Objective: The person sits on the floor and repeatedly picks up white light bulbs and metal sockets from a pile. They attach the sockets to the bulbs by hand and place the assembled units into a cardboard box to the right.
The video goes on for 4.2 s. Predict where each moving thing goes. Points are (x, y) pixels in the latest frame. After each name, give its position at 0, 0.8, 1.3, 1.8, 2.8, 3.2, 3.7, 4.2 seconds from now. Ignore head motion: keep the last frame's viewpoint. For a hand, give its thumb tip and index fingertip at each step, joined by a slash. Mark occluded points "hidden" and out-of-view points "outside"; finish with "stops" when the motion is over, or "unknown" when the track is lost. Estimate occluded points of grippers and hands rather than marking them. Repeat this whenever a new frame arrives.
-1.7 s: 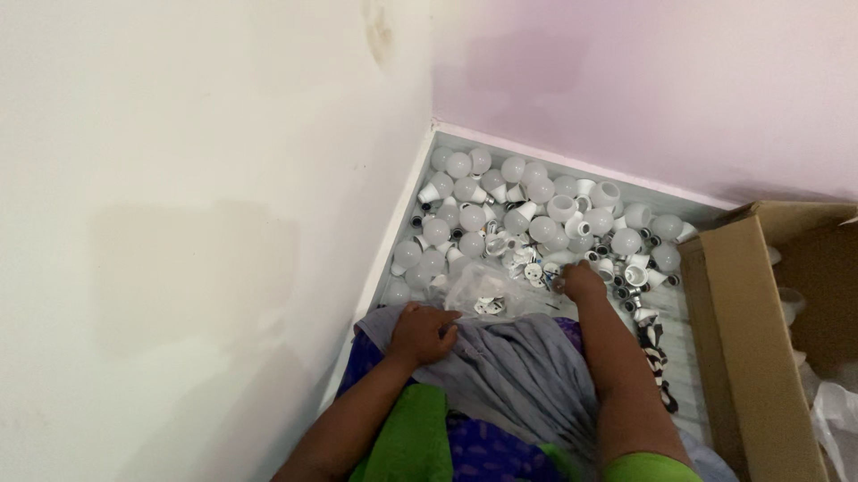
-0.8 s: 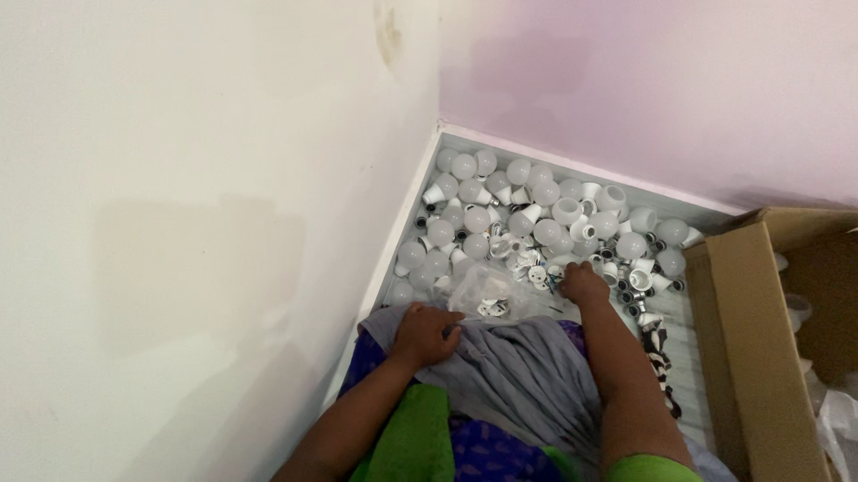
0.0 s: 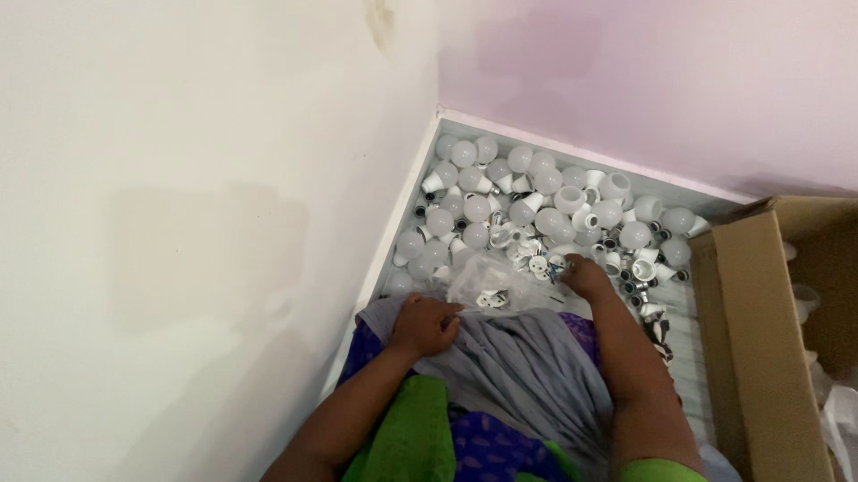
right hand: (555, 277)/(562, 258) (563, 261)/(566, 259) (532, 268)/(526, 264) (545, 282)/(547, 272) (549, 283)/(557, 278) (528, 280)/(525, 277) (569, 263)/(572, 261) (562, 260)/(571, 259)

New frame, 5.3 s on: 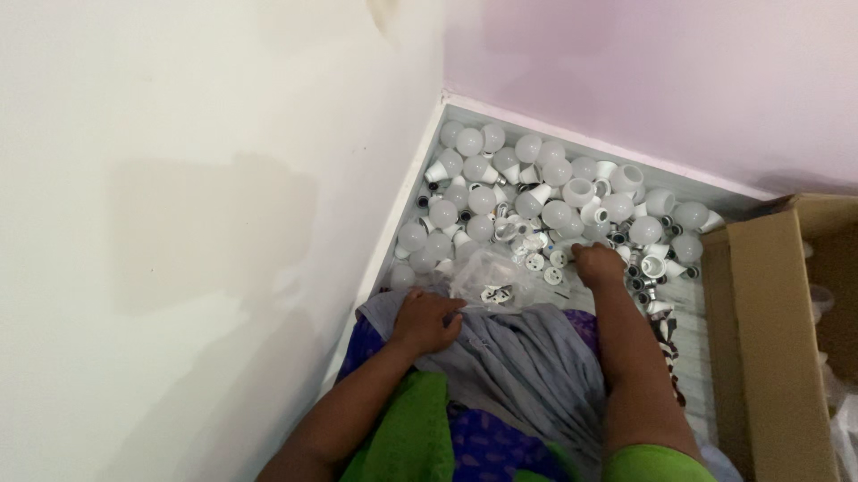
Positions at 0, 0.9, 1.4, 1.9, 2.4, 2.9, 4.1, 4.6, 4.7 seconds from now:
right hand: (582, 258)/(577, 252) (574, 251)/(575, 245) (572, 256)/(575, 251) (571, 259)/(579, 257) (577, 258)/(581, 258) (570, 258)/(574, 257) (582, 287)/(576, 277) (578, 290)/(579, 284) (575, 291)/(575, 283)

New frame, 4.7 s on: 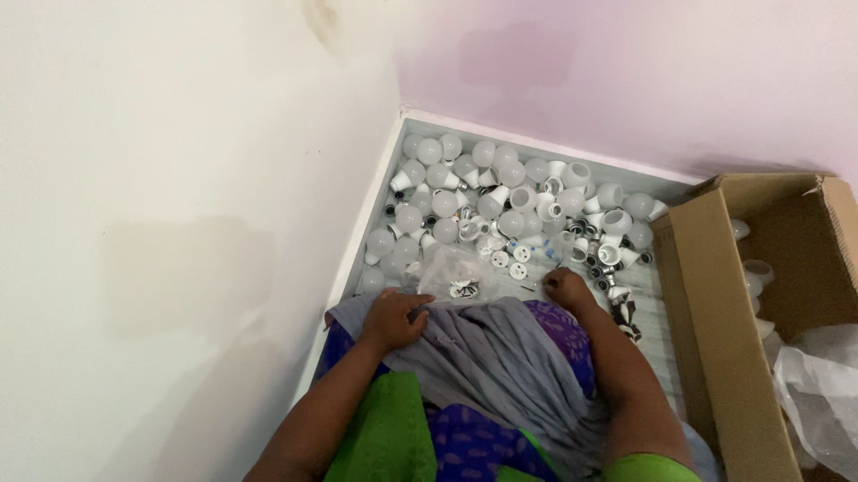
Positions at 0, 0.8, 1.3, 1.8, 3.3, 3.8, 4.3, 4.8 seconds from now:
right hand: (542, 285)/(541, 277) (543, 289)/(545, 286) (548, 292)/(547, 287) (530, 277)/(529, 270) (555, 252)/(557, 248) (492, 310)/(468, 301) (520, 246)/(512, 249) (532, 248)/(534, 243)

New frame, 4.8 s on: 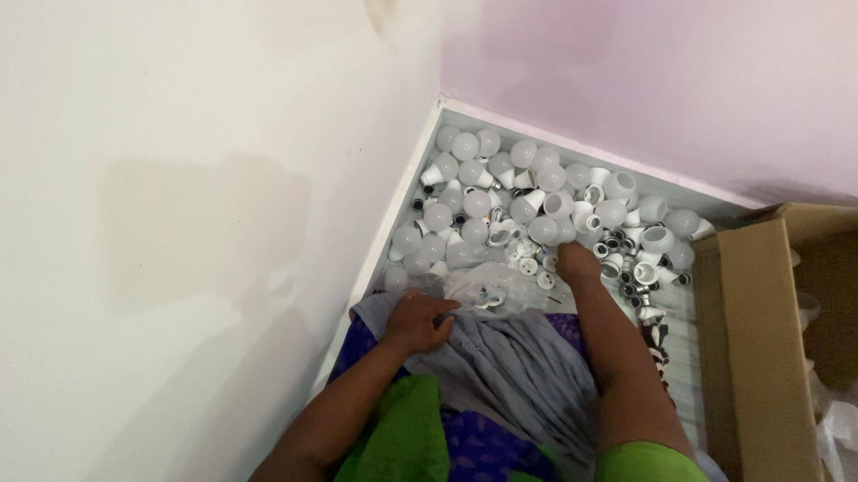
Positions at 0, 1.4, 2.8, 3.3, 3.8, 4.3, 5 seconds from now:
clear plastic bag of small parts: (488, 289) (484, 277) (792, 320) (810, 330) stops
dark and white patterned rag: (657, 348) (657, 348) (657, 348) (641, 346) (628, 289) (440, 315) (468, 299)
left hand: (450, 323)/(456, 306) (447, 281)/(447, 270) (424, 332)/(429, 315) (414, 329)/(396, 291) (370, 355)/(364, 350) (455, 281)/(451, 274) (455, 288)/(446, 280)
right hand: (559, 258)/(562, 253) (525, 253)/(524, 258) (807, 340)/(819, 338) (616, 355)/(627, 359) (623, 277)/(645, 262) (451, 333)/(447, 316) (464, 287)/(468, 283)

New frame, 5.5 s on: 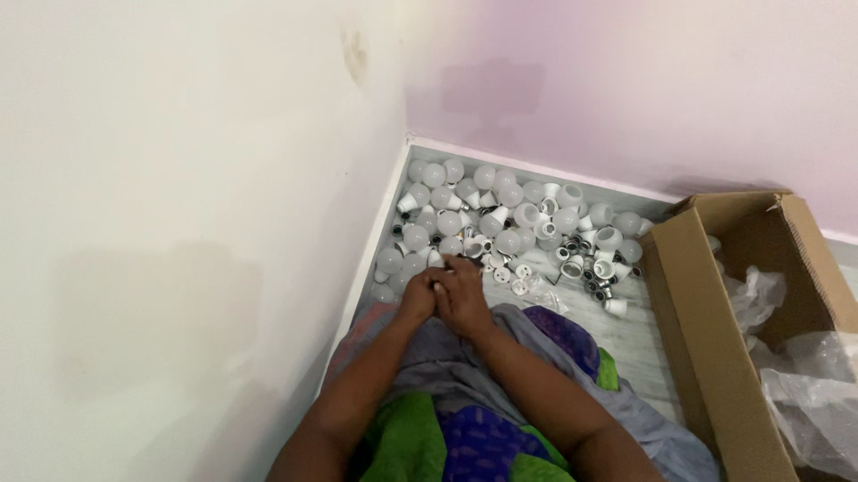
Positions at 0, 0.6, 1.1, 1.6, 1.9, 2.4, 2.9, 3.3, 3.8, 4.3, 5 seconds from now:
dark and white patterned rag: (464, 268) (476, 276) (451, 284) (449, 284) (455, 296) (431, 296) (430, 300) (429, 301) (633, 248) (759, 286) (507, 281)
white bulb housing: (428, 278) (428, 278) (428, 278) (428, 278) (428, 278) (428, 278) (428, 278) (428, 278) (428, 270) (428, 262) (464, 290)
left hand: (444, 284)/(445, 275) (436, 288)/(440, 288) (454, 306)/(457, 302) (439, 294)/(443, 280) (440, 288)/(442, 284) (423, 268)/(437, 273) (419, 267)/(441, 274) (418, 263)/(437, 273) (410, 264)/(435, 271) (451, 295)/(446, 261) (472, 316)/(478, 298)
right hand: (437, 286)/(435, 274) (439, 291)/(434, 271) (455, 278)/(454, 271) (455, 268)/(457, 261) (447, 270)/(447, 266) (427, 299)/(435, 264) (429, 302)/(416, 273) (425, 303)/(414, 276) (612, 242)/(632, 240) (766, 281)/(787, 272) (511, 260)/(510, 251)

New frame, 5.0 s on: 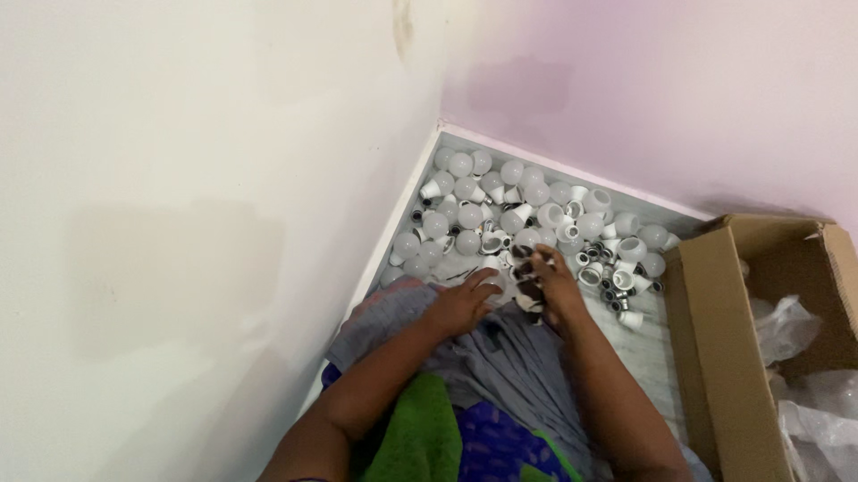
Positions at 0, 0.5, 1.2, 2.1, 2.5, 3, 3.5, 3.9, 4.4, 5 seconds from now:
dark and white patterned rag: (527, 278) (459, 277) (453, 262) (477, 304) (462, 290) (474, 294) (475, 290) (461, 268) (465, 245) (469, 288)
white bulb housing: (492, 278) hidden hidden (463, 274) (450, 270) (458, 276) (455, 271) (435, 264) hidden hidden
left hand: (488, 308)/(496, 291) (447, 261)/(467, 259) (436, 254)/(453, 258) (457, 267)/(470, 262) (443, 260)/(458, 260) (473, 285)/(462, 265) (471, 283)/(458, 263) (444, 260)/(442, 257) (451, 248)/(463, 256) (462, 247)/(463, 251)
right hand: (535, 257)/(534, 249) (454, 313)/(457, 270) (449, 298)/(452, 270) (472, 281)/(471, 271) (470, 271)/(472, 258) (487, 264)/(467, 275) (480, 263)/(465, 270) (465, 291)/(455, 264) (461, 274)/(463, 251) (478, 259)/(479, 244)

